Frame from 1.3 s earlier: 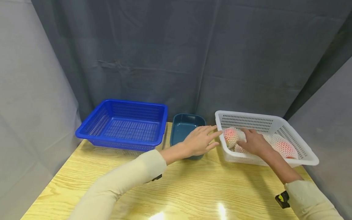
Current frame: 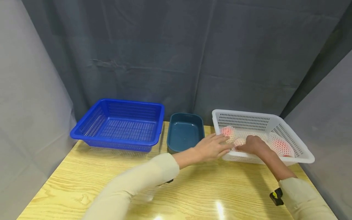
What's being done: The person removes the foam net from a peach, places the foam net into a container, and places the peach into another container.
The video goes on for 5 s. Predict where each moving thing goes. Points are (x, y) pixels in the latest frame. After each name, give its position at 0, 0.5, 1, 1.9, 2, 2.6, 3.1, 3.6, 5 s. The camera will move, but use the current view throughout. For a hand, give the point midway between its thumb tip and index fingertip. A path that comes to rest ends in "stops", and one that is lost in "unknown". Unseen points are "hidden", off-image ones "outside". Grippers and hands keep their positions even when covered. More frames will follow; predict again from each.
pale yellow and pink peach: (240, 144) (240, 143) (239, 143) (242, 141) (242, 141) (245, 140) (246, 136) (246, 134) (229, 131)
white foam net: (239, 144) (239, 143) (238, 142) (241, 141) (241, 140) (244, 139) (244, 136) (244, 136) (228, 132)
left hand: (235, 147) (236, 149) (235, 150) (236, 150) (235, 150) (235, 150) (236, 150) (233, 145) (208, 139)
right hand: (245, 146) (245, 143) (242, 141) (244, 139) (244, 139) (245, 136) (245, 132) (244, 130) (230, 130)

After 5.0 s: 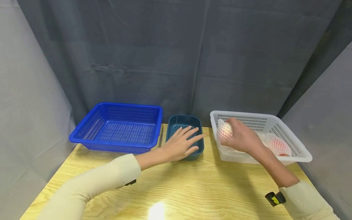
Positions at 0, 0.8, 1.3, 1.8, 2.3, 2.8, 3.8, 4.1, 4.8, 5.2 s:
pale yellow and pink peach: (227, 132) (214, 138) (208, 145) (204, 154) (201, 165) (198, 168) (189, 178) stops
white foam net: (225, 133) (212, 140) (207, 147) (203, 156) (199, 166) (196, 169) (189, 179) (188, 179) (188, 178) (190, 177)
left hand: (206, 140) (198, 143) (194, 147) (191, 152) (187, 156) (187, 159) (186, 167) (186, 169) (184, 169) (182, 168)
right hand: (227, 131) (216, 136) (210, 143) (207, 153) (204, 163) (201, 167) (195, 177) (194, 177) (193, 173) (196, 174)

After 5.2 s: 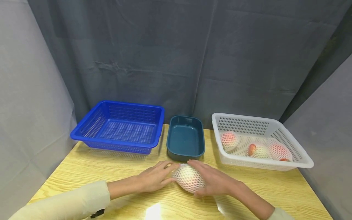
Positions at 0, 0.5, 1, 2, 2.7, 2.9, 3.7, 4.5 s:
pale yellow and pink peach: (189, 178) (189, 178) (189, 178) (187, 177) (187, 177) (187, 175) (190, 158) (189, 156)
white foam net: (189, 178) (189, 178) (189, 178) (187, 178) (186, 177) (187, 175) (187, 158) (187, 156)
left hand: (183, 169) (173, 164) (168, 164) (179, 170) (183, 166) (184, 165) (180, 154) (181, 151)
right hand: (196, 175) (203, 176) (205, 176) (192, 175) (190, 174) (190, 172) (193, 157) (193, 155)

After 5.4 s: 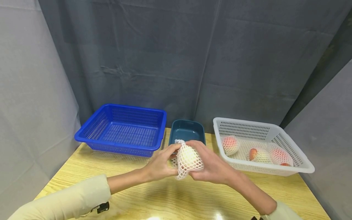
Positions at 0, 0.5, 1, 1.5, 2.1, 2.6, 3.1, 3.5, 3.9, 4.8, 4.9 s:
pale yellow and pink peach: (189, 158) (185, 161) (178, 157) (172, 150) (160, 145) (152, 141) (148, 139) (147, 138) (145, 135) (141, 133) (141, 133)
white foam net: (189, 159) (186, 163) (187, 158) (186, 150) (187, 144) (184, 143) (183, 146) (181, 150) (179, 151) (192, 150) (192, 150)
left hand: (189, 157) (185, 160) (184, 156) (180, 150) (170, 145) (161, 139) (158, 138) (157, 137) (155, 134) (151, 131) (152, 132)
right hand: (192, 157) (189, 160) (197, 154) (196, 148) (200, 142) (197, 142) (196, 144) (193, 148) (190, 148) (183, 143) (181, 143)

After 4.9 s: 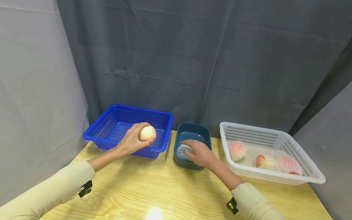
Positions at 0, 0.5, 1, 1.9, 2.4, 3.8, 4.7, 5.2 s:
pale yellow and pink peach: (147, 134) (149, 135) (151, 136) (152, 140) (153, 142) (151, 142) (149, 142) (147, 144)
left hand: (158, 133) (159, 134) (160, 135) (161, 140) (161, 143) (160, 142) (159, 140) (160, 127)
right hand: (186, 146) (176, 146) (170, 146) (163, 147) stops

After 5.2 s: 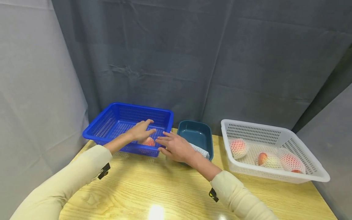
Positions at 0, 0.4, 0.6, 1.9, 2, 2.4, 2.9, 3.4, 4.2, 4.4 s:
left hand: (161, 125) (170, 125) (173, 125) (201, 131) (203, 133) (210, 137) (218, 142) (224, 146) (239, 155) (242, 156)
right hand: (163, 144) (172, 141) (177, 139) (205, 133) (207, 133) (213, 133) (218, 133) (227, 136) (236, 139) (238, 139)

